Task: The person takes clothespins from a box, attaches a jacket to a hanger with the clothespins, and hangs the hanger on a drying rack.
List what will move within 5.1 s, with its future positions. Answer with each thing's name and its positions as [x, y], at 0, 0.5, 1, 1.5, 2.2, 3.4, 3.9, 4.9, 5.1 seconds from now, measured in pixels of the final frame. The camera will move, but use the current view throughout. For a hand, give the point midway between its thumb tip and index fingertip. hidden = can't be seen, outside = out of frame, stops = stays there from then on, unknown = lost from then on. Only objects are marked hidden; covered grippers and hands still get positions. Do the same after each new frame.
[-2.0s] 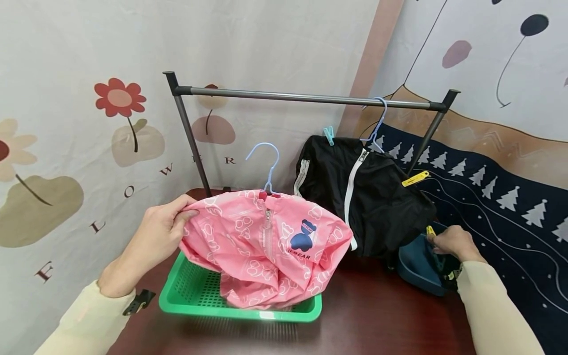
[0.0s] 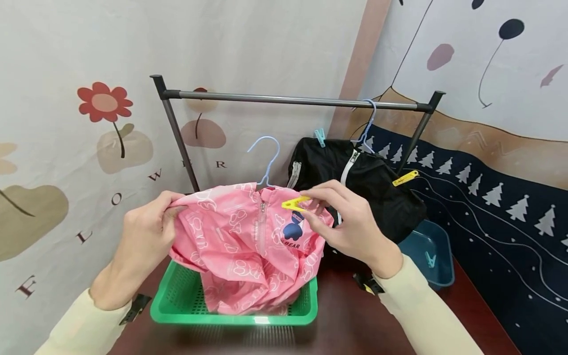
yellow clothespin: [296, 204] [264, 185] [233, 181] [224, 189] [220, 192] [216, 192] [215, 192] [211, 195] [211, 196]
right hand: [295, 207] [259, 187] [227, 175] [214, 179] [208, 185] [222, 208] [240, 230] [306, 254] [320, 256]

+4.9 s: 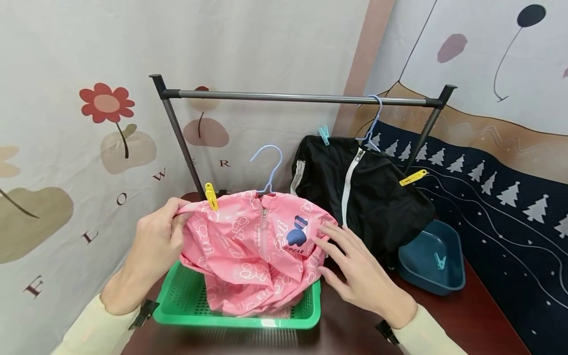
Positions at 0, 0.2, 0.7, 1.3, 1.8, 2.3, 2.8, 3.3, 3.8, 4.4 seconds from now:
right hand: [308, 256] [323, 259] [359, 256] [376, 252] [390, 248] [405, 245] [416, 243] [424, 243] [427, 241] [428, 245]

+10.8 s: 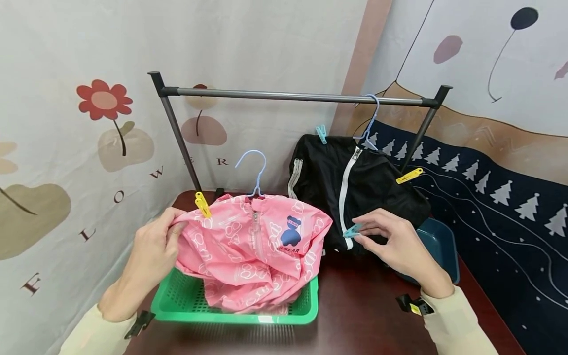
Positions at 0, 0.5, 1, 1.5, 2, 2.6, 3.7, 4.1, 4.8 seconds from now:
light blue clothespin: [352, 232] [340, 222] [329, 214] [320, 207] [312, 202] [306, 204] stops
right hand: [348, 233] [337, 221] [326, 215] [317, 207] [313, 199] [307, 200] [300, 206] [302, 206] [299, 220]

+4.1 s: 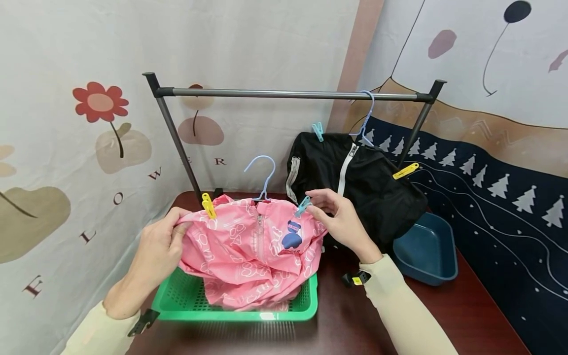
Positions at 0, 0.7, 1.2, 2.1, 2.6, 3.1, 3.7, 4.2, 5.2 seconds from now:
pink jacket: [253, 251] [252, 250] [251, 250] [250, 246] [251, 244] [255, 239] [259, 235] [262, 234] [278, 226]
light blue hanger: [264, 194] [262, 193] [261, 194] [265, 183] [268, 179] [273, 173] [276, 167] [279, 165] [300, 154]
yellow clothespin: [209, 206] [207, 203] [207, 203] [213, 191] [217, 185] [222, 175] [227, 169] [230, 166] [254, 148]
light blue clothespin: [303, 206] [303, 205] [305, 207] [308, 204] [311, 201] [315, 196] [318, 192] [320, 192] [339, 187]
left hand: [186, 223] [184, 219] [184, 217] [163, 226] [169, 254] [166, 253] [167, 251] [192, 253] [225, 253]
right hand: [300, 203] [298, 217] [299, 225] [303, 218] [305, 216] [309, 213] [312, 209] [313, 208] [330, 203]

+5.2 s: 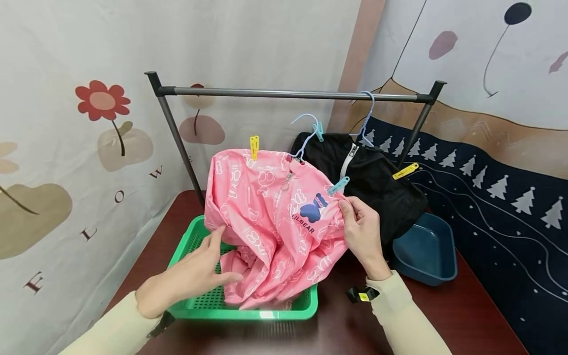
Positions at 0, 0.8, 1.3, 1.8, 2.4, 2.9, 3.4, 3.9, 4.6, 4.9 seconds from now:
pink jacket: [278, 225] [280, 226] [280, 227] [277, 233] [275, 228] [272, 223] [277, 208] [296, 181] [313, 171] [317, 163]
light blue hanger: [300, 154] [302, 158] [300, 164] [292, 172] [289, 173] [290, 170] [296, 158] [318, 131] [339, 127] [342, 123]
yellow clothespin: [255, 148] [258, 150] [257, 157] [252, 169] [251, 170] [251, 166] [257, 151] [275, 123] [299, 113] [306, 109]
light blue clothespin: [339, 186] [339, 189] [335, 193] [328, 198] [323, 202] [323, 202] [332, 194] [355, 176] [372, 170] [371, 169]
left hand: [225, 252] [267, 265] [272, 267] [270, 269] [264, 258] [259, 251] [254, 222] [269, 193] [280, 170] [286, 166]
right hand: [329, 202] [329, 205] [327, 210] [321, 217] [316, 222] [316, 220] [325, 210] [346, 193] [362, 184] [361, 184]

